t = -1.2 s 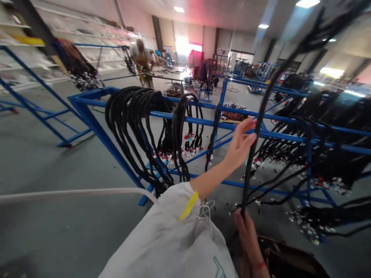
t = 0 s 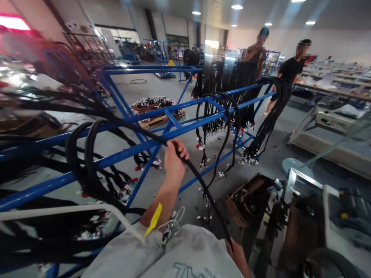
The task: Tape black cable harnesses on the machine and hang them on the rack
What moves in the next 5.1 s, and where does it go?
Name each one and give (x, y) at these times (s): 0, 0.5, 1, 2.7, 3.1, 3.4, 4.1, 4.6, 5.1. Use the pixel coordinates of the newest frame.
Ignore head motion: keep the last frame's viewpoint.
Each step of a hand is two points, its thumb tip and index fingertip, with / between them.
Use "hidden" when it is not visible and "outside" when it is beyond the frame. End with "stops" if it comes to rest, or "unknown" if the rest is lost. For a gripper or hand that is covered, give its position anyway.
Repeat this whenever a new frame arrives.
black cable harness: (181, 157) (264, 223) outside (288, 262) (303, 272) (302, 266) stops
left hand: (167, 136)/(176, 143) (302, 226)/(285, 243) outside (292, 250)/(284, 249) (323, 270)/(313, 270) (309, 258)/(296, 257) (305, 257)/(303, 255) (303, 261)/(301, 257) (299, 268)/(299, 266)

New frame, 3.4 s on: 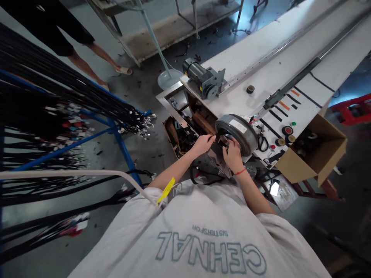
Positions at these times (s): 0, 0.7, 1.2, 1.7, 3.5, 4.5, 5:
black cable harness: (219, 141) (219, 139) (219, 141) (219, 142) hidden (206, 155) (207, 153)
long gray sliding clamp carriage: (292, 83) (292, 83) (292, 83) (292, 83) (270, 103) stops
left hand: (216, 136)/(215, 143) (215, 139)/(214, 138) (217, 142)/(215, 140) (219, 146)/(219, 145) unknown
right hand: (225, 147)/(225, 142) (222, 147)/(223, 145) (222, 147)/(224, 147) (221, 142)/(220, 138) (269, 93)/(274, 100) (288, 128)/(288, 125) (285, 129)/(291, 125)

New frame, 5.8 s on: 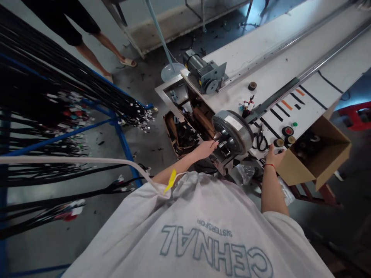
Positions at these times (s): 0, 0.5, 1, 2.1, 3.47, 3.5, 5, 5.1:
black cable harness: (217, 144) (211, 148) (211, 148) (208, 158) (209, 152) (209, 151) (204, 150) (203, 151)
left hand: (217, 143)/(214, 150) (206, 151)/(203, 159) (206, 153)/(204, 161) (202, 166)/(202, 167) (203, 157)/(206, 156) (204, 156)/(206, 155) (192, 162)/(192, 162) (194, 160)/(195, 160)

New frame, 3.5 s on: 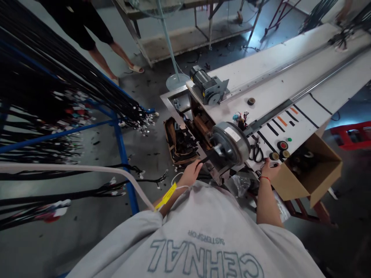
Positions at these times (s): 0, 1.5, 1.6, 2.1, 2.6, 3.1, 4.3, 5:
black cable harness: (207, 159) (202, 158) (202, 158) (212, 155) (217, 151) (215, 158) hidden (213, 156)
left hand: (202, 164)/(204, 163) (189, 169)/(190, 169) (192, 167)/(192, 167) (206, 159)/(205, 160) (213, 154)/(211, 144) (220, 164)/(214, 162) unknown

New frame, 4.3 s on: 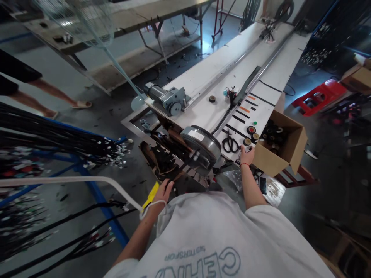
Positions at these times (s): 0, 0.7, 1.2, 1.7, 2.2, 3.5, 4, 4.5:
black cable harness: hidden (192, 161) (194, 158) (197, 153) (206, 130) (213, 134) (213, 133) (210, 131)
black scissors: (230, 142) (230, 142) (230, 142) (230, 142) (228, 154) (227, 143) stops
right hand: (242, 146)/(251, 147) (242, 146)/(251, 147) (230, 135)/(232, 131) (204, 128)/(201, 134) (222, 163)/(222, 163) (250, 128)/(254, 125) stops

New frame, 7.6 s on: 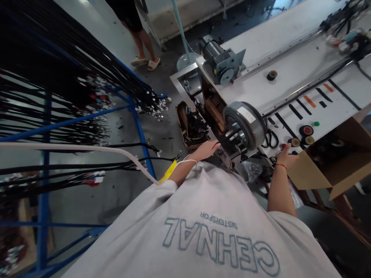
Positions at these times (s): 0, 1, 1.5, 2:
left hand: (219, 144)/(218, 148) (214, 143)/(213, 146) (223, 145)/(219, 147) (201, 153)/(198, 154)

